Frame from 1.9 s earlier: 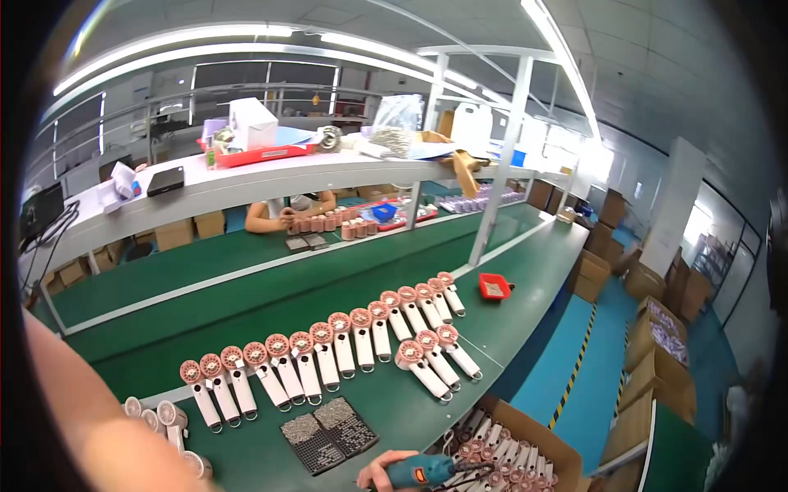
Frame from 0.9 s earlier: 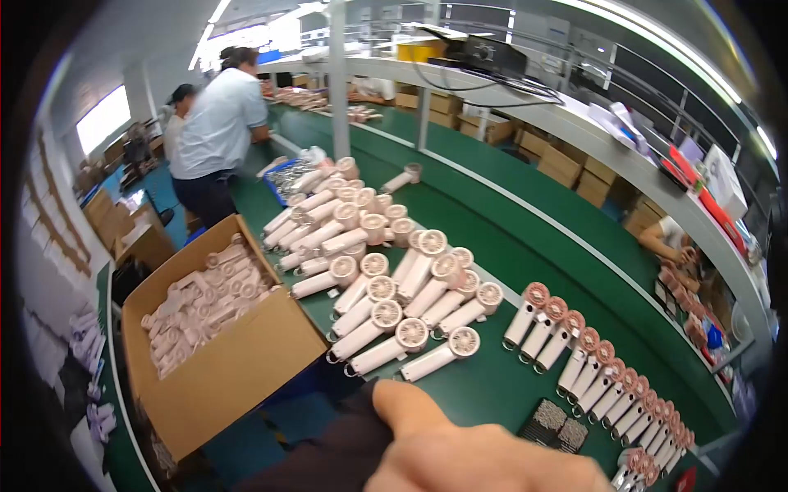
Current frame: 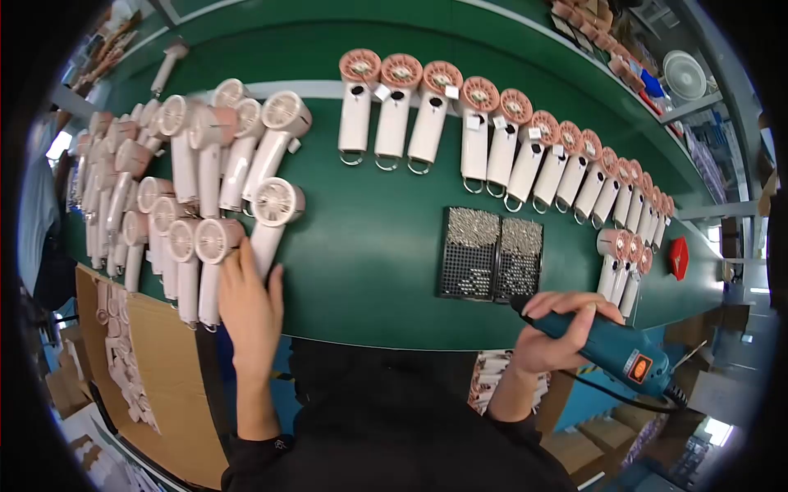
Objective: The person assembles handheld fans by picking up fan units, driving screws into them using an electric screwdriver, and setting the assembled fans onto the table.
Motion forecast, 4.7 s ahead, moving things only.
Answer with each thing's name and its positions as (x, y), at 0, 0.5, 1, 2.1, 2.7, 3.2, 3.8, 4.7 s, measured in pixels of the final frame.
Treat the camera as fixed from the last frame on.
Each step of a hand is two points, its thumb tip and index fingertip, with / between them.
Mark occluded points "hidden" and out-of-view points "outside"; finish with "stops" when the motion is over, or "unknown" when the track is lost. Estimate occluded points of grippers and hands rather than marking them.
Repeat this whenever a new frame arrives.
teal electric screwdriver: (606, 344) (579, 283) (557, 281) (502, 346) (479, 352) (568, 301) (556, 297) (459, 301)
white and pink handheld fan: (270, 224) (335, 249) (382, 233) (387, 228) (400, 226) (386, 248) (391, 267) (404, 270)
left hand: (273, 268)/(245, 238) (355, 290)/(340, 271) (407, 271)/(396, 252) (412, 267)/(402, 242) (417, 267)/(405, 247) (365, 289)/(351, 252) (355, 297)/(389, 264) (368, 303)/(405, 271)
right hand: (587, 306)/(604, 299) (547, 252)/(566, 246) (523, 248)/(546, 244) (443, 297)/(485, 280) (432, 321)/(459, 302) (561, 274)/(576, 261) (549, 270)/(561, 261) (446, 284)/(462, 265)

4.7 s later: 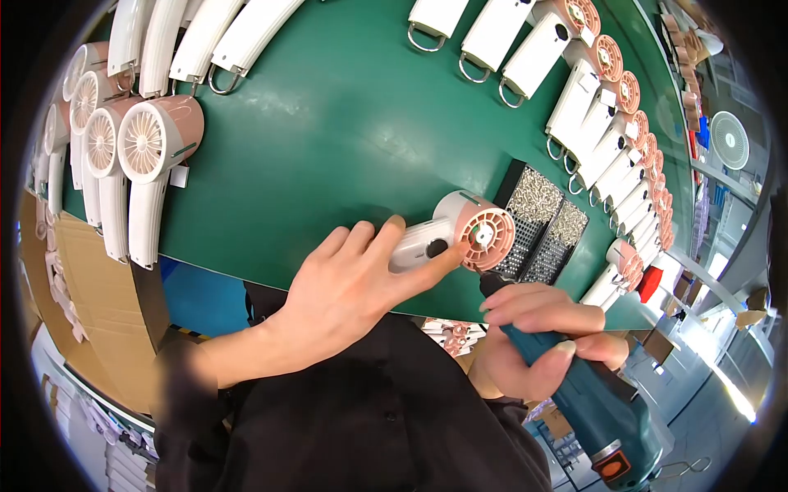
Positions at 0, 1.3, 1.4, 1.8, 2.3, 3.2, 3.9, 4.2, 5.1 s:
teal electric screwdriver: (581, 391) (619, 339) (620, 349) (615, 395) (613, 378) (621, 356) (620, 350) (621, 366) (629, 353)
left hand: (382, 269)/(454, 246) (386, 267)/(450, 242) (384, 272)/(458, 247) (379, 279)/(449, 256) (387, 281)/(447, 255) (384, 277)/(451, 255) (383, 277)/(451, 255) (385, 278)/(451, 257) (376, 283)/(430, 244)
right hand: (571, 360)/(589, 332) (617, 296)/(629, 292) (625, 317)/(635, 306) (639, 397)/(670, 360) (566, 310)/(592, 290) (623, 322)/(630, 320) (621, 314)/(625, 314) (632, 345)/(640, 336) (612, 309)/(625, 291)

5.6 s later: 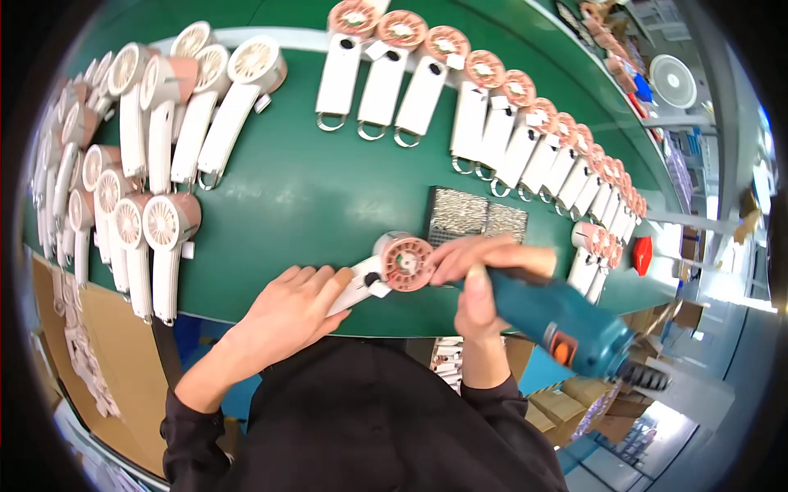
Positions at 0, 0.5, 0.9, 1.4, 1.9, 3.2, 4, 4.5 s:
teal electric screwdriver: (554, 322) (605, 460) (579, 477) (601, 443) (608, 390) (575, 299) (559, 293) (505, 344)
white and pink handheld fan: (379, 271) (539, 303) (567, 247) (567, 255) (567, 246) stops
white and pink handheld fan: hidden outside outside outside outside (322, 215) (359, 211) (368, 206)
left hand: (343, 316)/(350, 279) (498, 328)/(530, 314) (557, 288)/(571, 264) (550, 275)/(572, 255) (574, 76)/(566, 56) (328, 258)/(334, 246) (380, 255)/(379, 236) (388, 252)/(384, 235)
right hand: (471, 278)/(496, 257) (615, 473)/(630, 457) (597, 468)/(600, 464) (611, 418)/(617, 417) (615, 358)/(623, 353) (555, 265)/(570, 258) (539, 254)/(555, 252) (520, 346)/(523, 311)

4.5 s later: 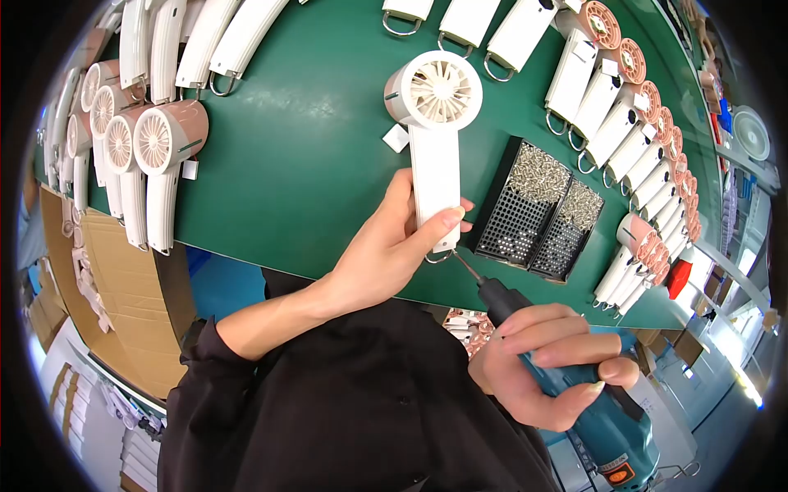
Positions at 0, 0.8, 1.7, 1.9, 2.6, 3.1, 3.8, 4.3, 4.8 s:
teal electric screwdriver: (579, 394) (555, 390) (609, 355) (609, 347) (606, 351) (614, 370) (562, 389) (581, 412) (578, 374)
white and pink handheld fan: (435, 141) (436, 140) (424, 204) (427, 202) (425, 204) (431, 209) stops
left hand: (453, 210)/(449, 184) (453, 214)/(445, 189) (367, 240)/(413, 188) (367, 236)/(429, 199) (367, 239)/(434, 207) (376, 245)/(440, 215) (374, 248)/(436, 215) (381, 245)/(434, 216) (379, 243)/(445, 215)
right hand: (592, 400)/(613, 362) (528, 387)/(573, 349) (610, 308)/(622, 299) (615, 308)/(627, 300) (613, 309)/(620, 302) (632, 348)/(645, 325) (557, 343)/(570, 316) (594, 405)/(638, 373) (576, 331)/(600, 317)

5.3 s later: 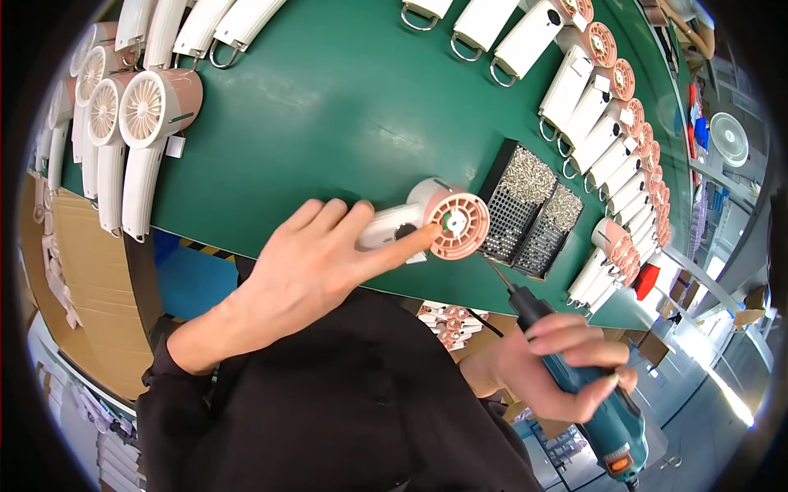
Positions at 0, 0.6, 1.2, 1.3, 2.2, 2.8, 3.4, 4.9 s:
teal electric screwdriver: (589, 387) (581, 366) (584, 378) (591, 409) (616, 336) (625, 371) (637, 337) (577, 451)
white and pink handheld fan: (421, 224) (422, 232) (425, 231) (425, 233) (430, 214) (435, 217) (437, 216) (578, 245)
left hand: (358, 248)/(428, 229) (361, 259)/(426, 238) (365, 259)/(431, 239) (366, 263)/(431, 240) (392, 244)/(445, 220) (388, 244)/(448, 222) (377, 251)/(427, 197) (566, 297)/(589, 258)
right hand: (610, 394)/(634, 369) (589, 339)/(619, 297) (571, 334)/(596, 294) (605, 417)/(642, 376) (618, 298)/(624, 296) (641, 377)/(663, 342) (608, 268)/(619, 260) (598, 442)/(599, 427)

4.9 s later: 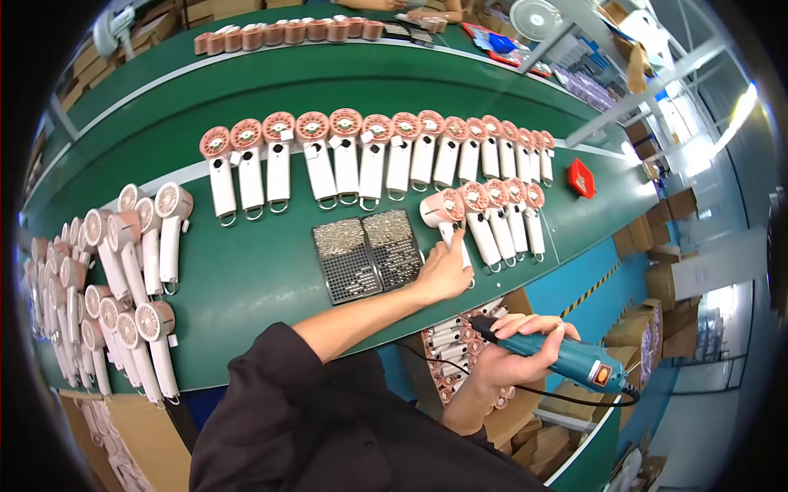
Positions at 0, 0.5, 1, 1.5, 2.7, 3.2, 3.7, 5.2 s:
teal electric screwdriver: (560, 357) (532, 322) (499, 281) (465, 265) (393, 246) (392, 245) (399, 242) (315, 318)
white and pink handheld fan: (105, 248) (105, 248) (105, 248) (105, 250) (241, 285) (258, 272) (265, 269) (261, 265)
left hand: (468, 269)/(457, 229) (452, 254)/(461, 225) (153, 239)/(130, 230) (134, 260)/(118, 255) (243, 293)/(249, 288) (281, 297)/(267, 277) (292, 294)/(280, 274) (293, 292)/(279, 273)
right hand: (567, 329)/(562, 317) (556, 300)/(546, 294) (504, 249)/(494, 250) (456, 240)/(460, 220) (367, 224)/(386, 220) (366, 226)/(383, 223) (377, 221)/(386, 224) (307, 316)/(321, 295)

